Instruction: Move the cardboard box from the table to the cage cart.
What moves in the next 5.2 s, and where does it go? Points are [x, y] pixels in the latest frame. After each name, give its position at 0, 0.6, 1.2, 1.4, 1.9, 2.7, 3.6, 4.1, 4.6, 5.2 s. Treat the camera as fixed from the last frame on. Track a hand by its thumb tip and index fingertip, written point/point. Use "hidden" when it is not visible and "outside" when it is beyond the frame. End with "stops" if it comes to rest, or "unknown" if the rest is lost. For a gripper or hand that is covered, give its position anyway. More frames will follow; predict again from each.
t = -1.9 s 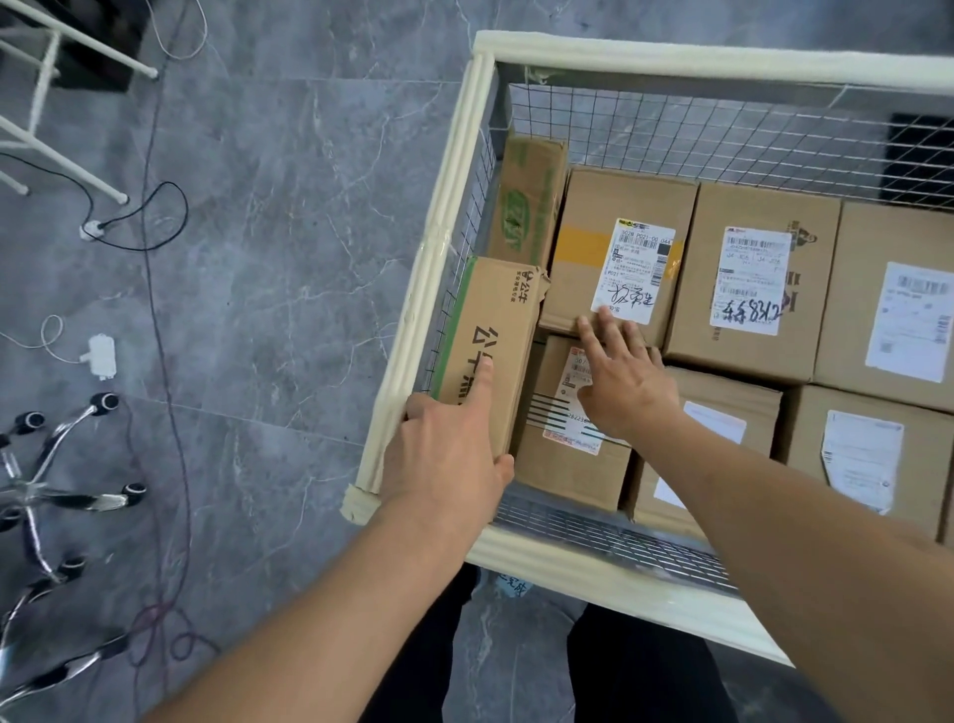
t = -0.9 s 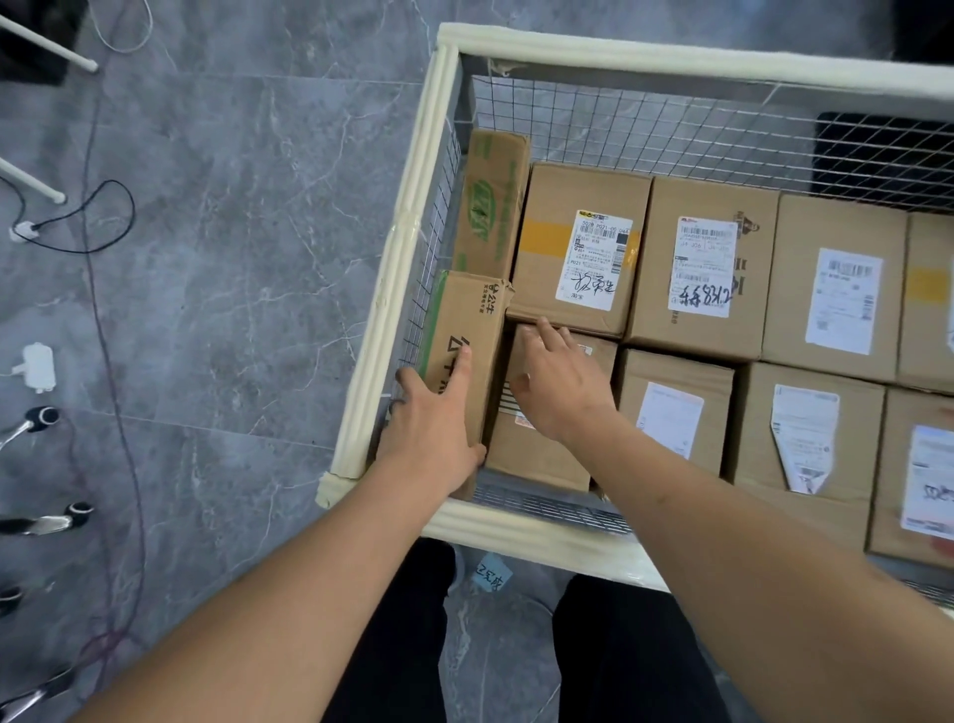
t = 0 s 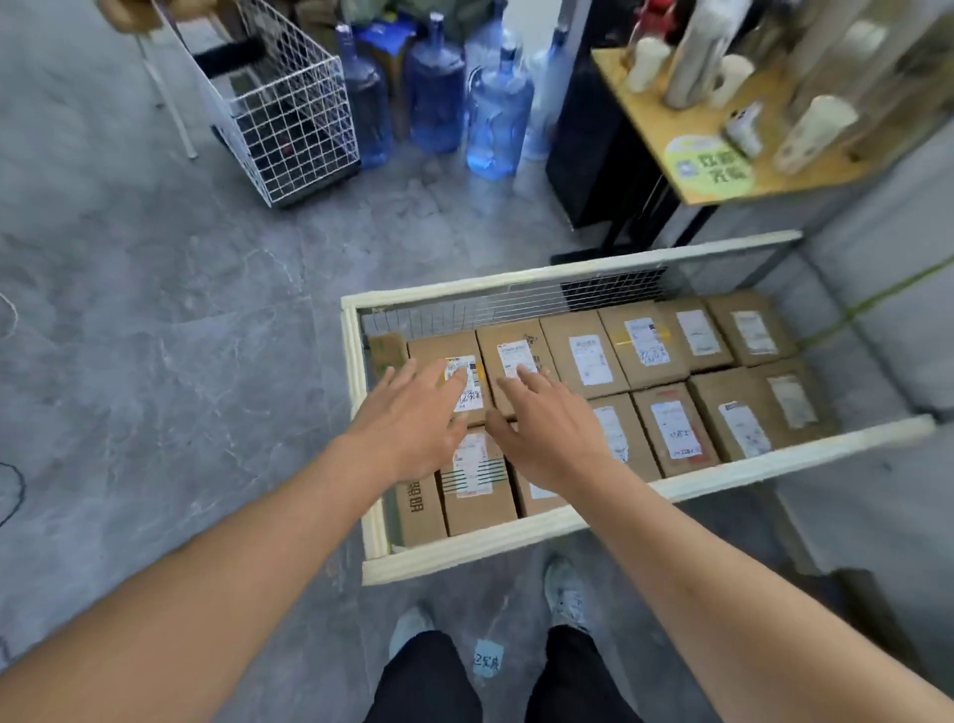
left hand: [466, 408]/[462, 360] [750, 286]/[745, 230] outside outside outside unknown
right hand: [490, 406]/[500, 373] [831, 297]/[832, 274] outside outside unknown

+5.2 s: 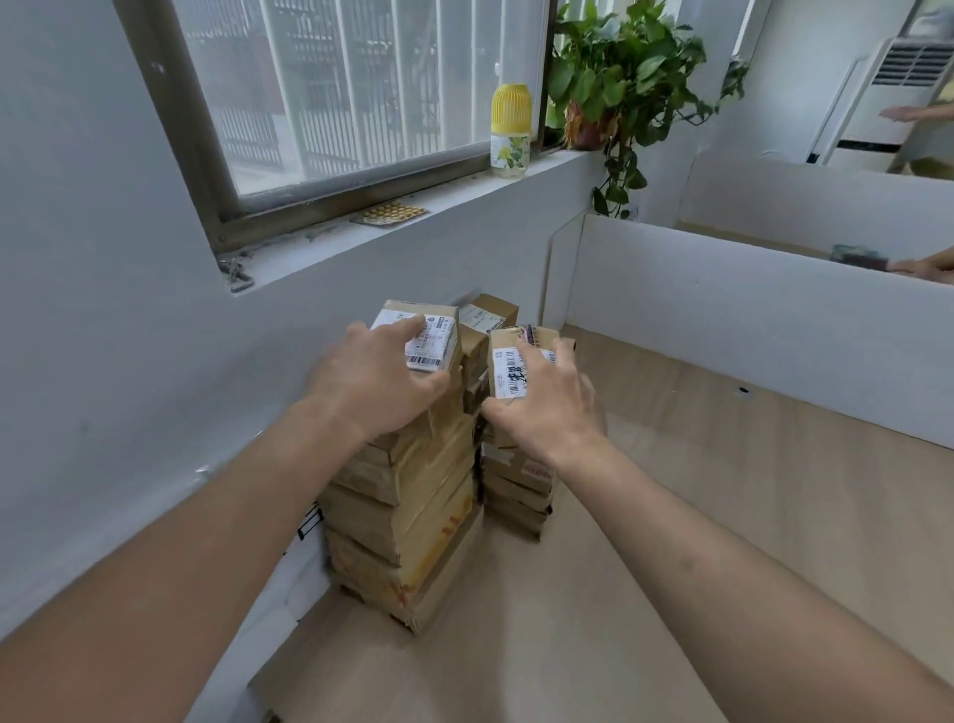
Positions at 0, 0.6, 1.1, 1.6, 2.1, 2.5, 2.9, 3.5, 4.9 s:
small cardboard box with large white label: [414, 350] [320, 599] outside hidden hidden hidden hidden hidden hidden
small cardboard box with scribbled label: [523, 370] [473, 531] outside outside hidden hidden hidden hidden hidden
left hand: [450, 366]/[424, 309] [391, 634]/[314, 538] outside unknown
right hand: [486, 398]/[523, 337] [440, 627]/[468, 494] outside unknown

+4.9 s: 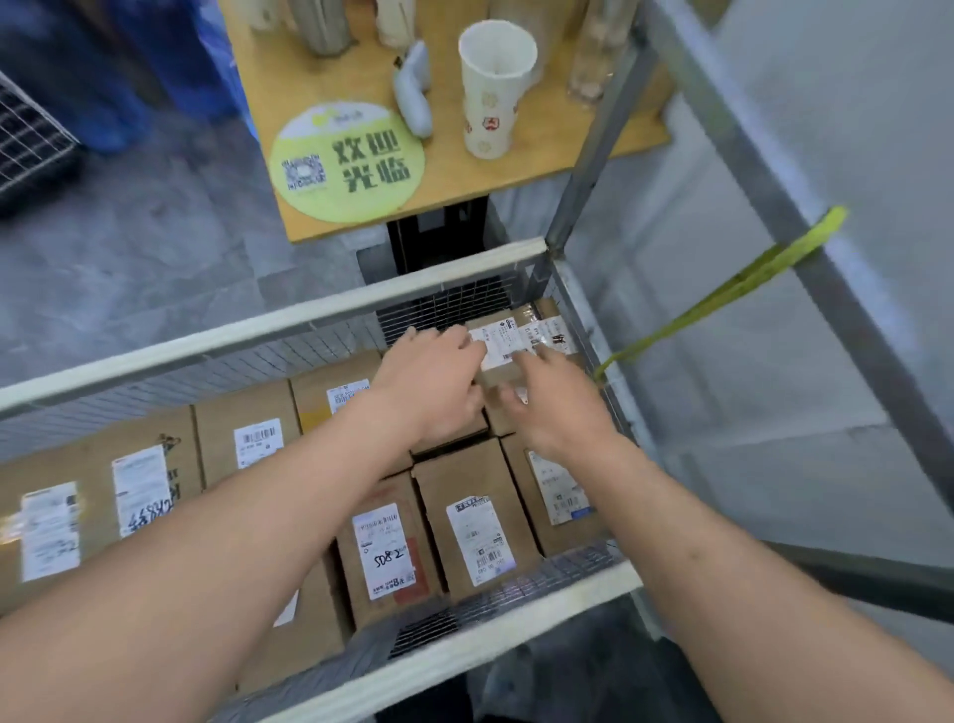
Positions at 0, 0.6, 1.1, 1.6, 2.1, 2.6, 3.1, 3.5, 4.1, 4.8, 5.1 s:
left hand: [479, 386]/[473, 356] [662, 519]/[642, 325] unknown
right hand: [507, 383]/[518, 365] [681, 530]/[688, 390] unknown

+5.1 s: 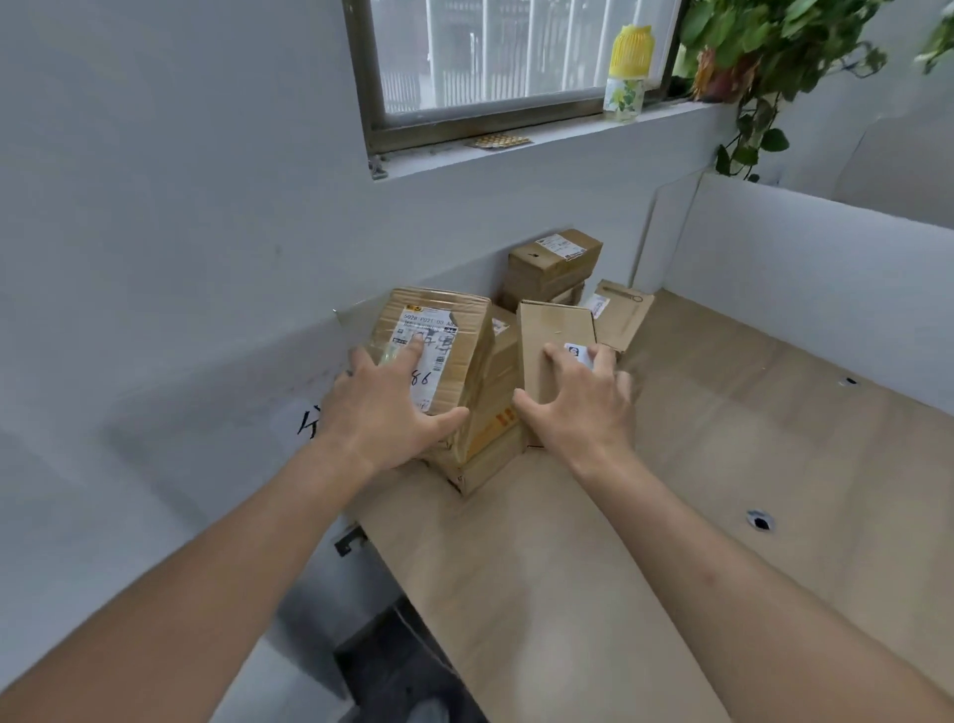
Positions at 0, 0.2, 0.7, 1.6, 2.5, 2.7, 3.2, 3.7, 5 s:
taped cardboard box marked 7786: [428, 358] [392, 419] [270, 591] outside hidden hidden outside outside outside
flat plain cardboard box with small label: [556, 358] [524, 407] [394, 536] outside outside outside outside outside outside
left hand: [472, 408]/[416, 334] [448, 481]/[377, 399] [323, 662]/[229, 580] outside unknown
right hand: [518, 390]/[550, 351] [484, 445]/[517, 399] [346, 606]/[382, 530] outside outside outside outside outside unknown

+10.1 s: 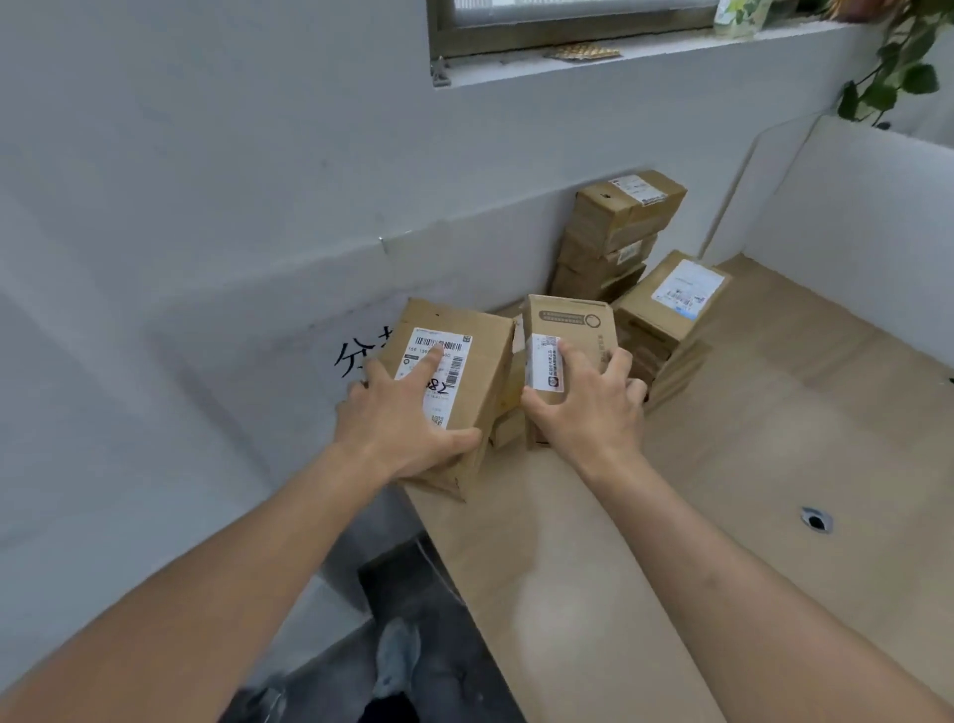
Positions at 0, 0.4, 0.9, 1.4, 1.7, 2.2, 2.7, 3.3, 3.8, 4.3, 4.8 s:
wide cardboard box with barcode label: [440, 385] [328, 499] outside outside outside outside outside outside outside outside outside
flat cardboard box with printed logo: [568, 355] [437, 460] outside outside outside outside outside outside outside outside outside
left hand: [484, 432]/[435, 343] [383, 544]/[313, 450] outside/[115, 677] outside outside outside outside outside outside outside outside
right hand: [527, 388]/[564, 341] [419, 485]/[451, 421] [249, 689]/[291, 590] outside outside outside outside outside outside outside outside

